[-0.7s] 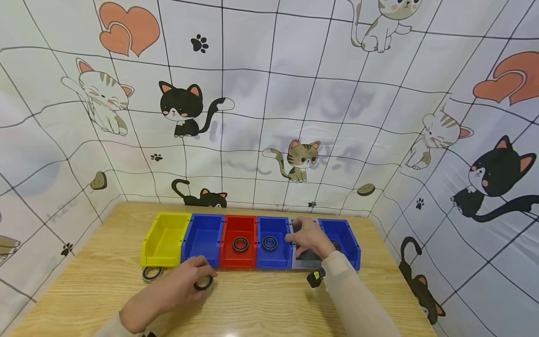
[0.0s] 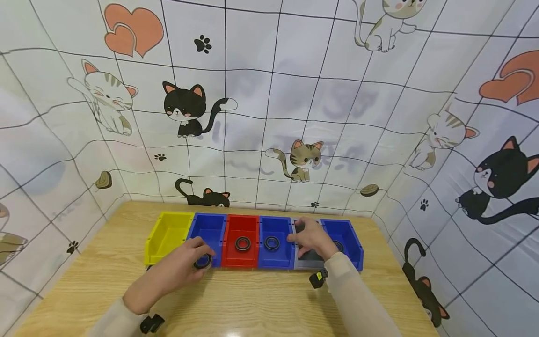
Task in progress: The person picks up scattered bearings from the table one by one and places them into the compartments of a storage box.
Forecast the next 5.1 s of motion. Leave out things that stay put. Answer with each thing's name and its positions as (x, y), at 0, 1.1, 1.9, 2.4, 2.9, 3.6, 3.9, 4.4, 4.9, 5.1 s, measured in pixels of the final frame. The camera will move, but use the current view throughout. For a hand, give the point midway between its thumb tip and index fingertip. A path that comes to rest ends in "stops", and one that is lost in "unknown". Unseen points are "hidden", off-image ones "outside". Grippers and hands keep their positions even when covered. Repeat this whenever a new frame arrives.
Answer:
black ring bearing: (202, 260) (208, 239) stops
left hand: (214, 265) (217, 241) (220, 241) (219, 243) (219, 241) (204, 247) (189, 253) (167, 268) stops

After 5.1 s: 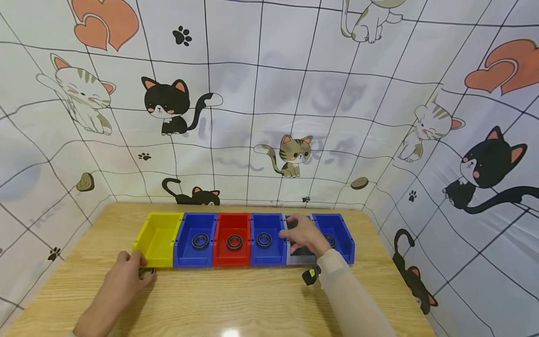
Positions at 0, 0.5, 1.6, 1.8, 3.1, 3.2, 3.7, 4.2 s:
black ring bearing: (146, 272) (145, 274) (144, 283) (144, 283) (152, 269) (154, 265) (158, 247) (162, 242)
left hand: (151, 271) (151, 272) (154, 284) (154, 283) (162, 269) (163, 266) (165, 248) (170, 242)

